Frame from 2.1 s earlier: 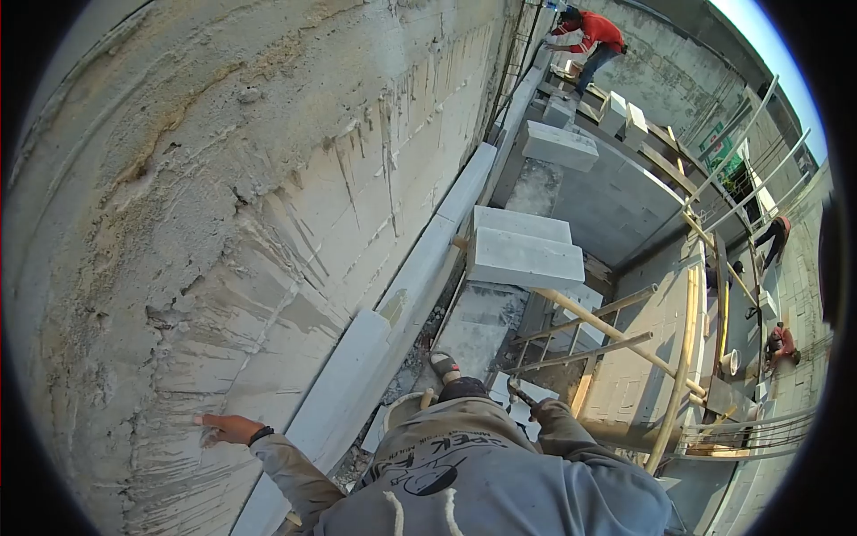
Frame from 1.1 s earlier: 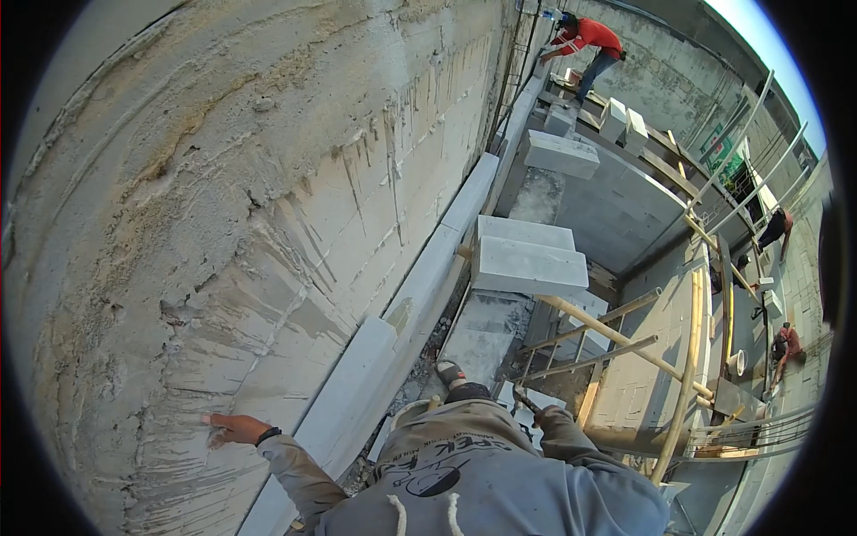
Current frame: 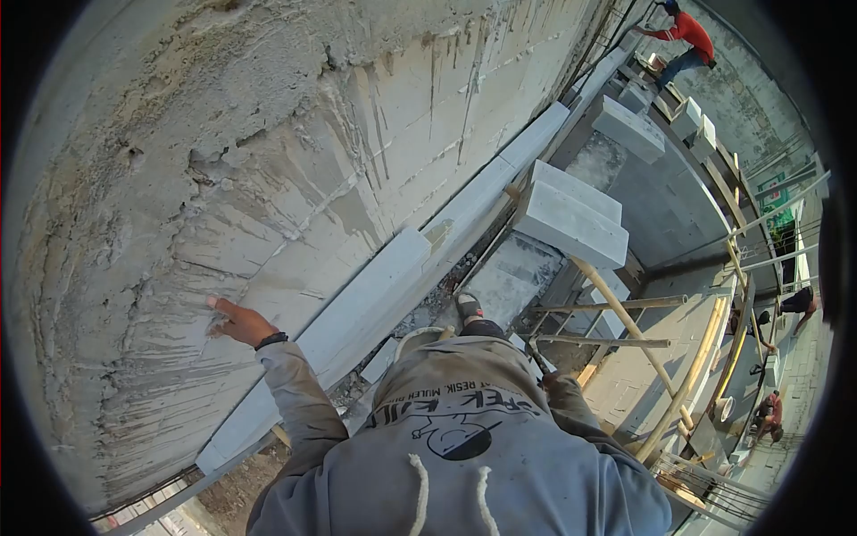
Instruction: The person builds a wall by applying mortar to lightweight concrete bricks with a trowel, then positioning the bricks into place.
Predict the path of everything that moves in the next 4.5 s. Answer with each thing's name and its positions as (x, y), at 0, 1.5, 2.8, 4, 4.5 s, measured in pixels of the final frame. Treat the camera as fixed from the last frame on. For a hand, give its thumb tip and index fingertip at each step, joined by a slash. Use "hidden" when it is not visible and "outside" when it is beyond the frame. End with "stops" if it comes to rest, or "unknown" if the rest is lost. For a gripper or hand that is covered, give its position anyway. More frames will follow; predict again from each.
claw hammer: (538, 359) (534, 330) (537, 353) (579, 290) (606, 349)
left hand: (211, 296)/(227, 308) (205, 304)/(221, 309) (205, 295)/(215, 301) (426, 173)/(418, 174) (423, 109)/(418, 120)
right hand: (536, 385)/(545, 381) (542, 353)/(549, 352) (537, 379)/(548, 372) (575, 310)/(585, 313) (596, 368)/(604, 374)

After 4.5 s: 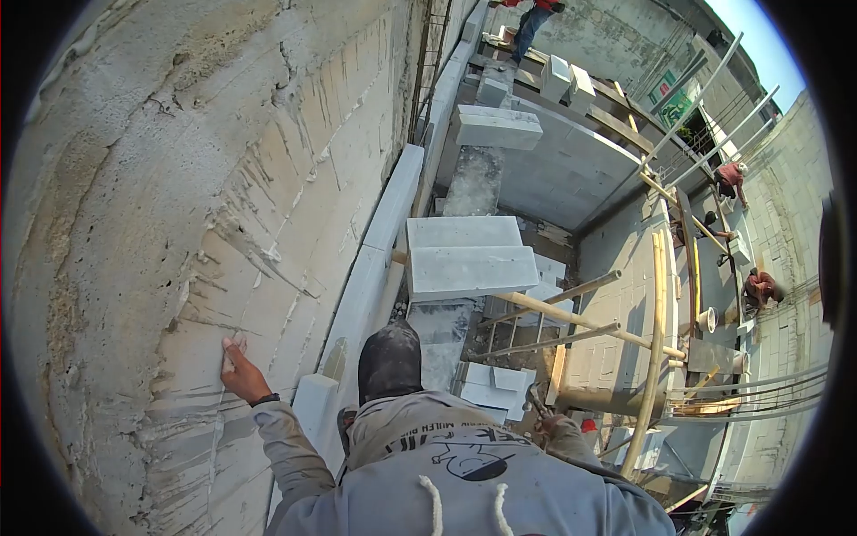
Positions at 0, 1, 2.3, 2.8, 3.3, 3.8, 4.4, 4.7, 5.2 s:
claw hammer: (540, 406) (565, 338) (523, 109) (536, 107) (546, 80) (542, 83) (542, 57) (545, 45) (544, 35)
left hand: (228, 342)/(236, 340) (314, 182)/(312, 187) (386, 61)/(382, 72) (388, 60)/(375, 72) (378, 95)/(370, 104) (473, 86)/(468, 91) (477, 19)/(474, 21) (488, 20)/(486, 20) (488, 10)/(485, 12)
right hand: (536, 429)/(547, 427) (553, 361)/(562, 363) (530, 114)/(534, 121) (541, 111)/(547, 116) (545, 84)/(550, 88) (545, 87)/(547, 89) (543, 59)/(548, 62) (543, 46)/(548, 48) (542, 35)/(544, 36)

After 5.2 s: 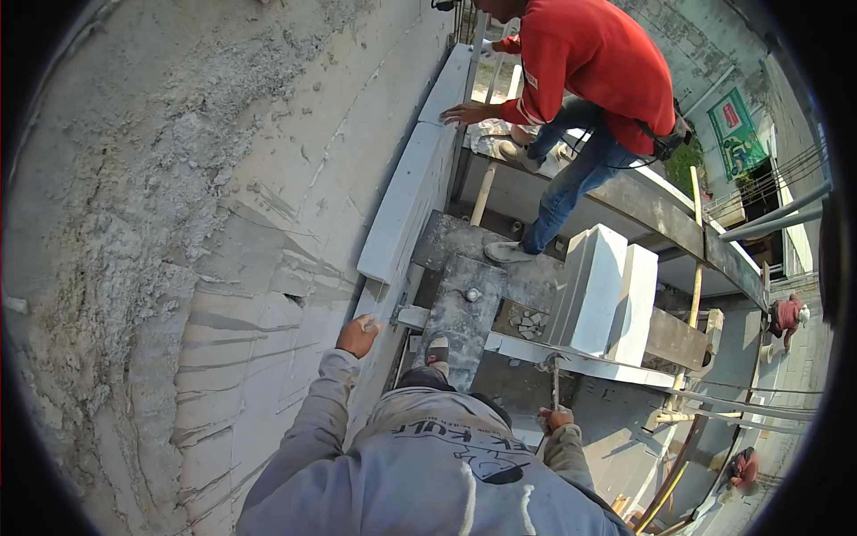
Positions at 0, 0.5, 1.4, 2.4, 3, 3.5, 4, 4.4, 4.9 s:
claw hammer: (556, 389) (554, 360) (456, 166) (445, 168) (464, 156) (468, 143) (466, 129) (456, 130) (458, 143)
left hand: (380, 328)/(376, 318) (339, 309)/(335, 305) (398, 177)/(390, 181) stops
right hand: (542, 408)/(546, 413) (548, 386)/(550, 382) (450, 170)/(450, 177) (435, 172)/(437, 177) (456, 165)/(458, 170) (458, 140)/(461, 147) (459, 126)/(459, 132) (451, 125)/(450, 130) (453, 139)/(454, 143)

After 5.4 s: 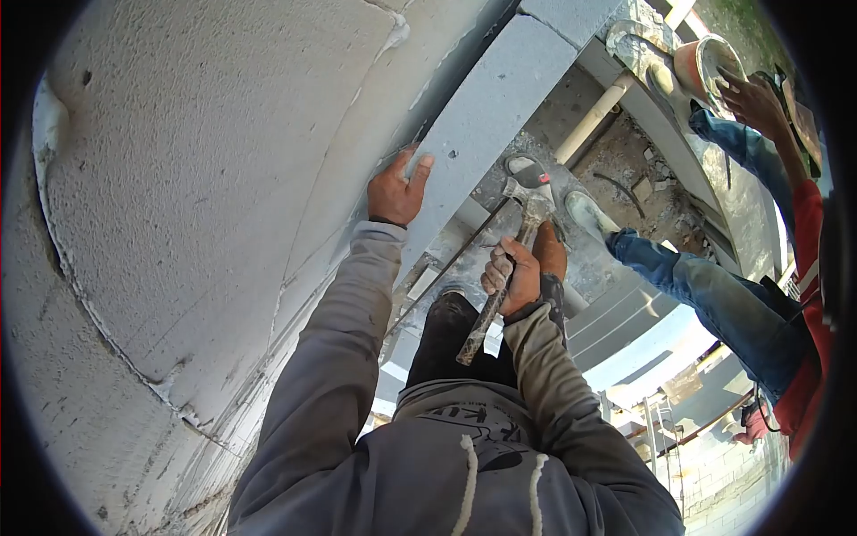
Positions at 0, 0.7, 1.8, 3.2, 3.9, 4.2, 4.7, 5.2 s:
claw hammer: (516, 252) (489, 267) (514, 223) (554, 204) (538, 233) (550, 221) (500, 182) (487, 173)
right hand: (506, 235)/(502, 250) (487, 238)/(485, 254) (527, 182)/(525, 197) (547, 184)/(538, 191) (528, 221)/(524, 225) (535, 227)/(545, 219) (493, 198)/(513, 187) (478, 190)/(496, 185)

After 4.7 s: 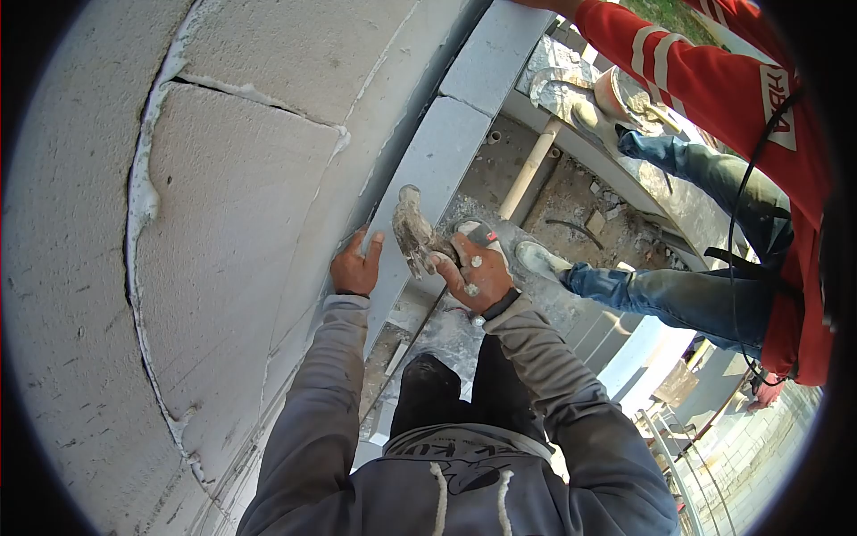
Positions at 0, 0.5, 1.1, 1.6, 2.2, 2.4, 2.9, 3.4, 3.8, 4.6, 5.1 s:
claw hammer: (437, 247) (428, 242) (462, 304) (425, 320) (513, 181) (519, 162) (496, 205) (505, 159) (511, 143) stops
right hand: (432, 260)/(448, 249) (422, 257)/(437, 250) (465, 312)/(460, 294) (419, 295)/(419, 298) (504, 155)/(494, 141) (511, 132)/(502, 119) (475, 193)/(480, 188) (492, 126)/(499, 135) (498, 116)/(506, 125) (496, 119)/(512, 126) (501, 118)/(505, 124)

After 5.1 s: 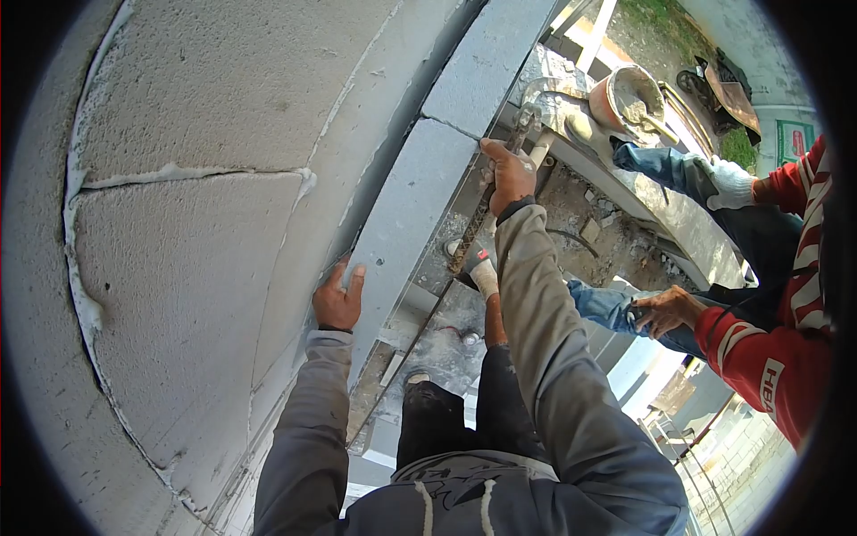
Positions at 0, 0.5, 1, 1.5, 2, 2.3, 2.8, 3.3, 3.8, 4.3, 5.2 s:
claw hammer: (501, 169) (510, 218) (490, 174) (520, 231) (532, 269) (537, 261) (542, 236) (552, 242) (574, 224) (585, 93) (555, 42)
left hand: (360, 269)/(349, 258) (360, 269)/(350, 258) (360, 271)/(349, 259) (359, 270)/(349, 259) (354, 271)/(347, 257) (356, 271)/(348, 259) (358, 271)/(345, 260) (343, 279)/(317, 264) (419, 203)/(384, 176) (415, 190)/(388, 161) (410, 187)/(391, 159)
right hand: (488, 142)/(493, 148) (494, 189)/(501, 196) (482, 141)/(488, 154) (505, 208)/(510, 208) (512, 255)/(516, 259) (518, 263)/(524, 267) (527, 246)/(533, 249) (541, 254)/(550, 258) (563, 238)/(569, 246) (574, 105)/(576, 120) (555, 34)/(552, 33)

